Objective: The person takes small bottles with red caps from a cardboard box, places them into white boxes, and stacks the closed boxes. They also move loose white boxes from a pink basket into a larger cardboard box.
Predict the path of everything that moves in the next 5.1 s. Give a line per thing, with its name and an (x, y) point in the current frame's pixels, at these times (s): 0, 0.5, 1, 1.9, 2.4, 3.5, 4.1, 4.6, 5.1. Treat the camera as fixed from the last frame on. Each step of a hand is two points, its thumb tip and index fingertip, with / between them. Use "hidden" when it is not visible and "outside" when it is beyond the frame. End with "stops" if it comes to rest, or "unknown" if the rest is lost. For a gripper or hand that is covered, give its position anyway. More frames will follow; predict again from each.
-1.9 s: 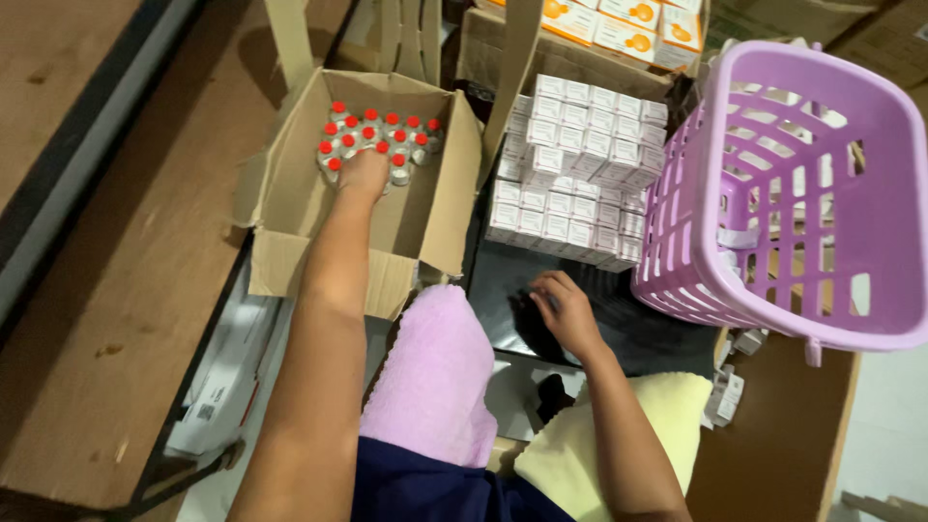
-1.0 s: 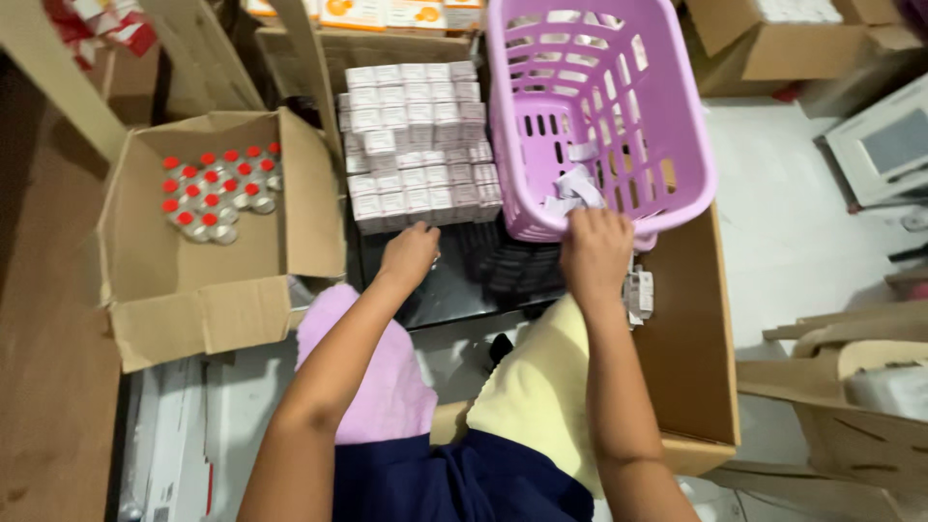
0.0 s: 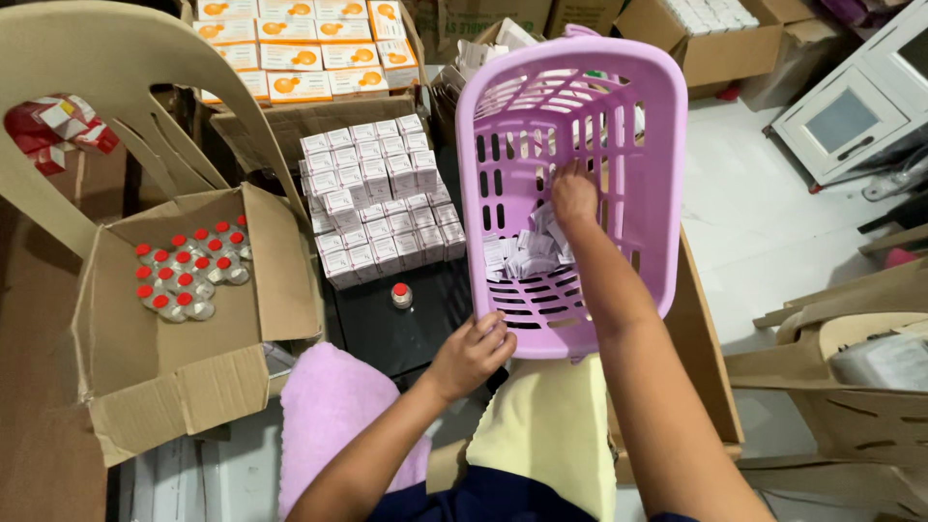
pink plastic basket: (573, 196) (562, 177) (558, 204) (566, 216) stops
folded white paper leaflet: (563, 196) (568, 201) (485, 340) (503, 343) (503, 343) (503, 343) hidden hidden hidden
small white medicine box: hidden hidden hidden (682, 324) (660, 321) (469, 364) (432, 348) stops
left hand: (502, 350)/(510, 336) (506, 300)/(511, 283) (504, 265)/(512, 256) (634, 347)/(637, 332) (637, 346)/(635, 327) (504, 342)/(447, 296) (444, 357)/(435, 322) (445, 356)/(426, 317) (457, 367)/(415, 313)
right hand: (563, 189)/(568, 168) (563, 213)/(571, 205) (485, 347)/(486, 330) (629, 376)/(630, 376) (620, 368)/(627, 356) (492, 337)/(493, 326) (468, 331)/(472, 313) (458, 334)/(460, 327) (450, 334)/(459, 315)

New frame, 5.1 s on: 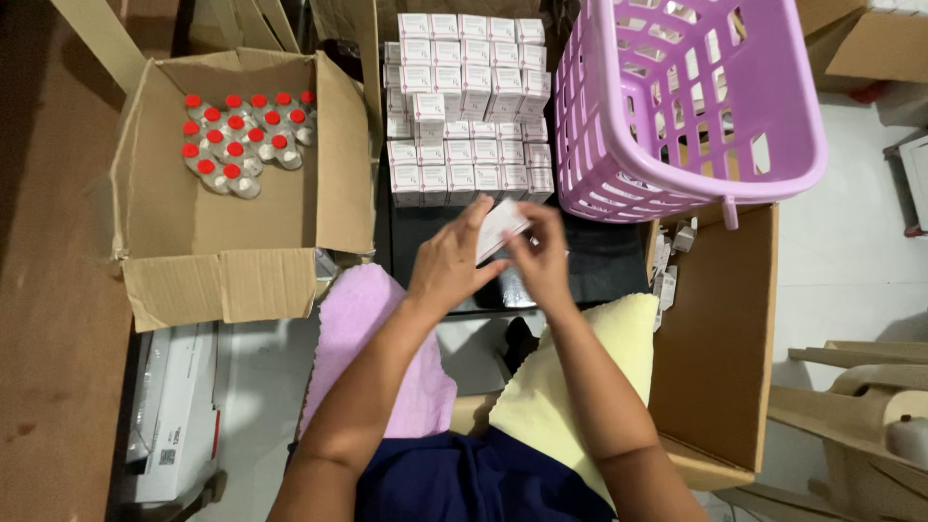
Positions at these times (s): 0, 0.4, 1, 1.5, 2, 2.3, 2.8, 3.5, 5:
small red-capped bottle: (456, 243) (456, 243) (456, 243) (476, 253) (496, 263) (493, 255) (496, 251) (501, 235) (493, 257)
folded white paper leaflet: hidden hidden (530, 250) (516, 248) (504, 254) (485, 258) (487, 253) (480, 236) (481, 257)
small white medicine box: (499, 229) (445, 229) (425, 231) (427, 226) (427, 226) (427, 226) (427, 226) (472, 244) (487, 263)
left hand: (506, 265)/(482, 198) (462, 247)/(441, 203) (452, 253)/(406, 195) (468, 255)/(475, 239) (491, 285)/(496, 239) (493, 273)/(480, 232) (492, 271)/(477, 233) (465, 257)/(468, 226) (467, 269)/(485, 233)
right hand: (508, 231)/(522, 212) (502, 237)/(503, 221) (539, 254)/(544, 236) (531, 245)/(535, 242) (507, 257)/(504, 248) (500, 271)/(501, 241) (487, 266)/(506, 233) (483, 249)/(495, 222) (495, 270)/(490, 243)

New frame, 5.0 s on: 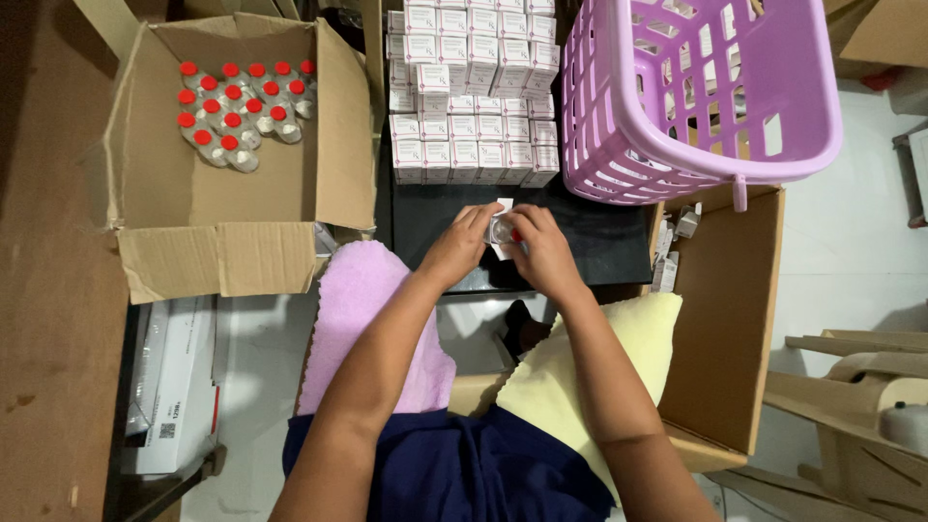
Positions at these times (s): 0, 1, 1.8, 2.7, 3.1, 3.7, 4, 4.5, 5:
small white medicine box: (499, 238) (498, 236) (498, 223) (486, 224) (500, 208) (480, 79) (469, 75) stops
left hand: (478, 243)/(497, 207) (484, 246)/(499, 206) (493, 242)/(481, 194) (489, 242)/(470, 201) (481, 223)/(467, 177) (446, 106)/(412, 53) (442, 107)/(413, 61) (437, 106)/(408, 62) (431, 105)/(410, 59)
right hand: (507, 246)/(503, 218) (509, 238)/(500, 225) (527, 222)/(523, 208) (487, 244)/(491, 233) (509, 214)/(516, 197) (488, 98)/(481, 74) (476, 100)/(474, 72) (470, 107)/(474, 76) (478, 99)/(472, 77)

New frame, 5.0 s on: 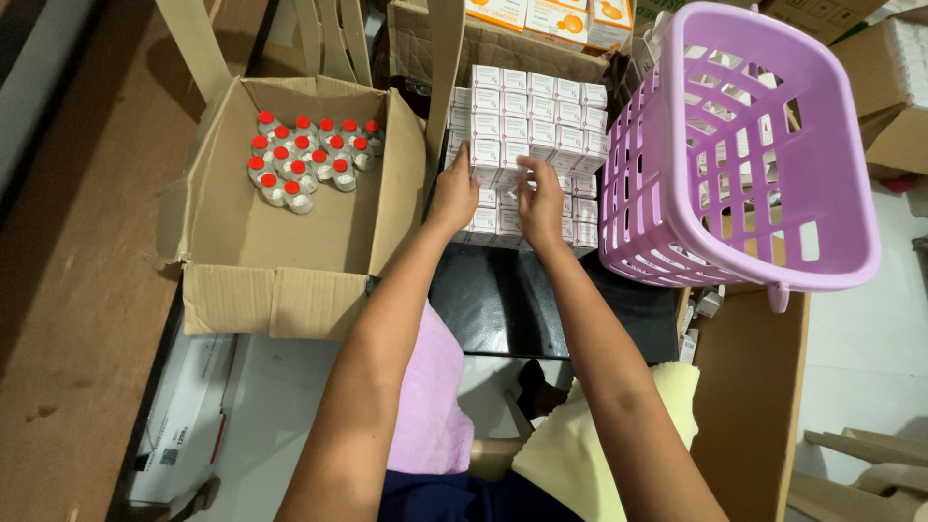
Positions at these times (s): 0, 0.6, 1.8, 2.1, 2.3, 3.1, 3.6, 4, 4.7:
pink plastic basket: (738, 149) (738, 149) (726, 177) (715, 203) (714, 206) (708, 163) (739, 169) (748, 182) (748, 182)
folded white paper leaflet: hidden hidden hidden hidden (693, 216) (774, 267) (558, 284) (563, 297) (563, 297)
small white medicine box: hidden (439, 216) (473, 193) stops
left hand: (477, 179)/(461, 139) (311, 166)/(314, 162) (595, 287)/(584, 242) (636, 298)/(650, 241) (622, 298)/(639, 246) (663, 202)/(662, 182) (695, 202)/(682, 162) (654, 314)/(652, 303) (711, 336)/(723, 323)
right hand: (522, 179)/(519, 160) (422, 210)/(419, 196) (672, 311)/(690, 292) (656, 328)/(661, 319) (688, 242)/(687, 242) (757, 251)/(752, 236) (564, 275)/(570, 254) (672, 317)/(670, 311) (677, 302)/(694, 301)

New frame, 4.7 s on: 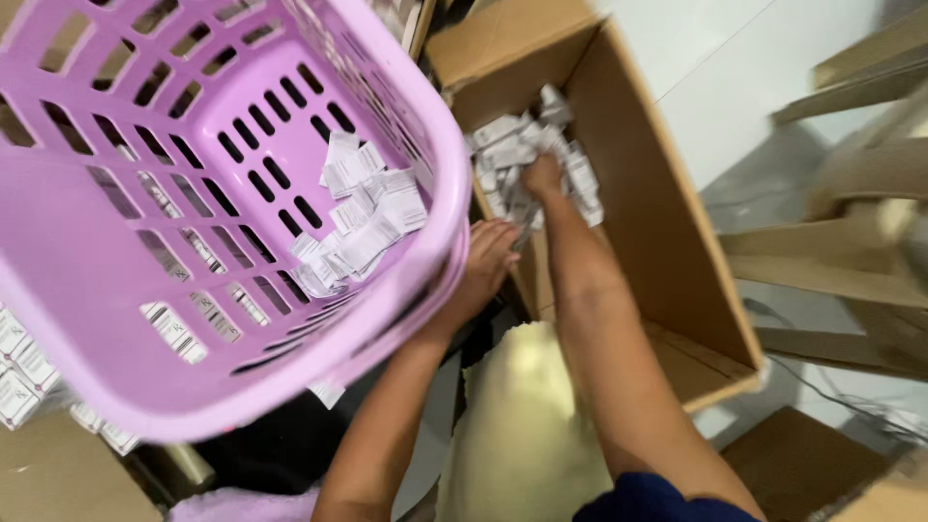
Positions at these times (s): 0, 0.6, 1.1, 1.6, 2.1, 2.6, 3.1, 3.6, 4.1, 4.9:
folded white paper leaflet: (328, 391) (328, 391) (328, 391) (328, 391) (328, 391) (328, 391) (328, 391) (328, 391) (317, 388) (299, 382)
small white medicine box: hidden (556, 71) outside outside outside outside outside outside outside outside
left hand: (514, 263)/(515, 237) (510, 259)/(507, 231) (463, 440)/(441, 393) outside outside (239, 514)/(170, 519) (245, 504)/outside (236, 497)/(122, 508) (258, 500)/(140, 485) (221, 452)/(125, 444)
right hand: (516, 167)/(532, 148) (581, 60)/(580, 65) (805, 371)/(734, 210) (243, 432)/(233, 428) outside (219, 517)/(209, 496) outside outside (230, 489)/(214, 472) (326, 388)/(308, 349)

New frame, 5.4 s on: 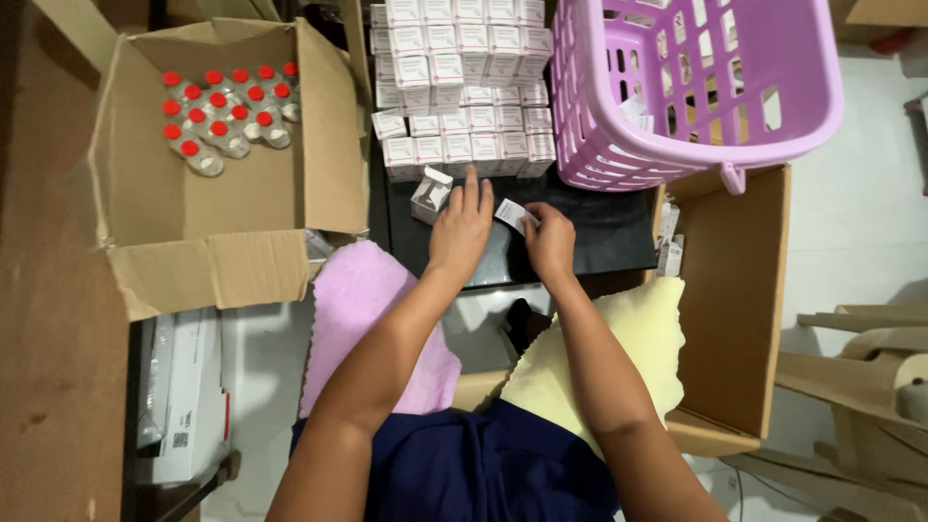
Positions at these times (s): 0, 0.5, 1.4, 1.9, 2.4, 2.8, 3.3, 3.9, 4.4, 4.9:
small red-capped bottle: hidden hidden (494, 217) (500, 215) (506, 207) (516, 213) (507, 234) (506, 231) (506, 228) (500, 221)
folded white paper leaflet: (513, 215) (515, 208) (488, 216) (488, 217) (483, 212) (493, 214) (492, 233) (490, 230) (493, 229) (488, 221)
small white medicine box: (431, 196) (431, 196) (431, 196) (431, 196) (479, 193) (490, 206) (484, 220) (492, 219) (496, 220) (491, 212)
left hand: (473, 217)/(480, 187) (482, 220)/(489, 208) (497, 225)/(481, 195) (477, 219)/(451, 190) (464, 218)/(468, 192) (479, 232)/(489, 197) (478, 233)/(498, 207) (481, 237)/(495, 201) (481, 238)/(499, 202) (482, 237)/(492, 198)
right hand: (524, 218)/(528, 207) (525, 214)/(530, 205) (491, 240)/(499, 205) (486, 228)/(507, 197) (488, 225)/(492, 190) (512, 219)/(517, 186) (508, 250)/(503, 218) (502, 245)/(502, 213) (498, 240)/(506, 212) (495, 234)/(499, 211)

